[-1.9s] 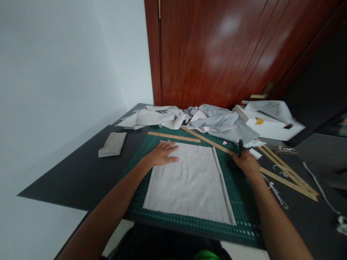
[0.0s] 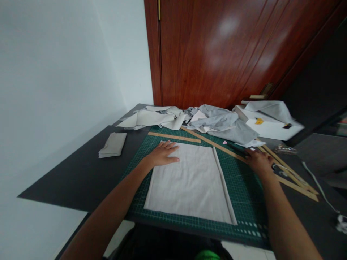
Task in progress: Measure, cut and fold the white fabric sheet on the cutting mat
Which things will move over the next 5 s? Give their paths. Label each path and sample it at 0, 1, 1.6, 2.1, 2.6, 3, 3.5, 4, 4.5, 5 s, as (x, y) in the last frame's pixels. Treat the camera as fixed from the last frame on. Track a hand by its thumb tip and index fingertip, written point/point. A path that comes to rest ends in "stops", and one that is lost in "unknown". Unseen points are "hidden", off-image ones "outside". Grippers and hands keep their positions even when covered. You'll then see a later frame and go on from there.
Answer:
long wooden ruler: (244, 160) (247, 162) (219, 170) (230, 166) (232, 169) (240, 171) (248, 177) (254, 193) (252, 192) (268, 214)
left hand: (179, 160)/(179, 148) (178, 161)/(178, 148) (178, 160)/(179, 148) (178, 158)/(179, 148) (182, 158)/(184, 155) (191, 171)/(188, 156) (170, 169)/(168, 157) (160, 167)/(158, 157) (162, 166)/(155, 151) (170, 175)/(171, 162)

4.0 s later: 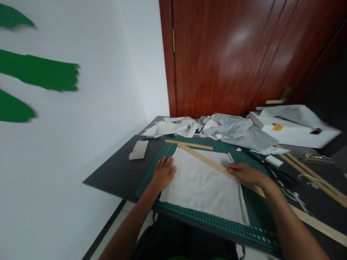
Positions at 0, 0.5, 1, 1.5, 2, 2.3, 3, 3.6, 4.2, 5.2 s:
long wooden ruler: (254, 188) (254, 188) (265, 203) (257, 192) (252, 194) (251, 200) (250, 215) (241, 204) (253, 219) (249, 221)
white fabric sheet: (203, 183) (203, 183) (203, 183) (203, 183) (203, 183) (203, 183) (203, 180) (199, 173) stops
left hand: (175, 168)/(174, 160) (177, 167)/(172, 155) (184, 175)/(185, 164) (185, 180)/(189, 174) (210, 212)/(202, 183) (207, 235)/(204, 196) (206, 248)/(201, 197) (192, 203)/(192, 185) (184, 193)/(184, 193) (195, 206)/(197, 197)
right hand: (229, 169)/(228, 175) (225, 177)/(225, 175) (228, 193)/(228, 191) (219, 177)/(220, 175) (218, 177)/(220, 172) (218, 177)/(220, 171) (216, 199)/(214, 186) (211, 193)/(208, 186) (244, 214)/(236, 209) (244, 211)/(238, 210)

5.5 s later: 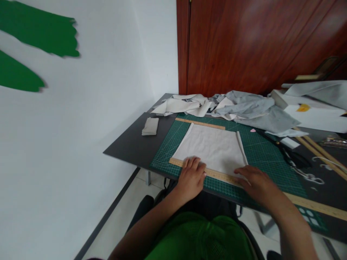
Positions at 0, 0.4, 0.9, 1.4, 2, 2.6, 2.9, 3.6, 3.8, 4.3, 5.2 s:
long wooden ruler: (256, 188) (255, 187) (259, 187) (255, 184) (255, 185) (248, 181) (240, 172) stops
left hand: (205, 175)/(207, 168) (205, 174)/(206, 169) (208, 174)/(205, 167) (193, 146)/(196, 138) (188, 141)/(185, 132) (190, 126)/(184, 129) (187, 126)/(184, 128) (186, 126)/(185, 127) stops
right hand: (239, 179)/(233, 175) (233, 179)/(228, 178) (233, 178)/(228, 177) (233, 179)/(226, 177) (233, 179)/(228, 177) (231, 177)/(227, 177) (223, 159)/(220, 161) (216, 131)/(214, 127) (218, 129)/(216, 129) (217, 129)/(214, 129) (224, 128)/(224, 130)

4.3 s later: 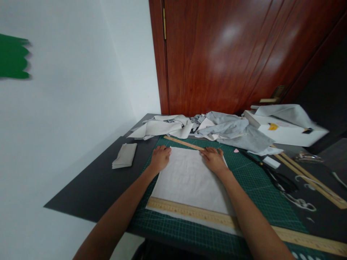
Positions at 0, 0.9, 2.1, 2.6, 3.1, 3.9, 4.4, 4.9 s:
short wooden ruler: (187, 144) (191, 144) (191, 142) (197, 156) (194, 153) (192, 142) (177, 157) (187, 164)
right hand: (203, 154)/(200, 152) (210, 152)/(211, 153) (214, 147)/(214, 151) (216, 157)/(217, 158) (203, 158)/(200, 158) (189, 144)/(186, 138) (176, 159)/(168, 152) (176, 168)/(180, 164)

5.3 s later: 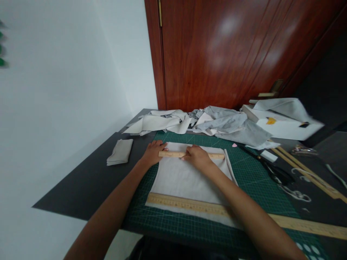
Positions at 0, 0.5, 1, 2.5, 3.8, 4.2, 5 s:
short wooden ruler: (191, 155) (186, 149) (199, 153) (197, 151) (194, 150) stops
right hand: (183, 157)/(187, 156) (185, 153)/(186, 151) (196, 154)/(196, 154) (207, 149)/(206, 150) (210, 151)/(209, 151) (210, 152)/(211, 151) (211, 151)/(212, 151)

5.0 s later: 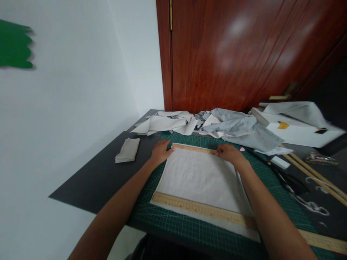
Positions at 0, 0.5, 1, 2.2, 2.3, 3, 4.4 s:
long wooden ruler: (247, 222) (247, 222) (247, 222) (247, 222) (247, 222) (247, 222) (255, 230)
left hand: (173, 149)/(172, 143) (172, 151)/(173, 143) (173, 163)/(174, 146) (173, 160)/(173, 145) (173, 160)/(173, 145) (173, 162)/(172, 142) (176, 164)/(173, 141)

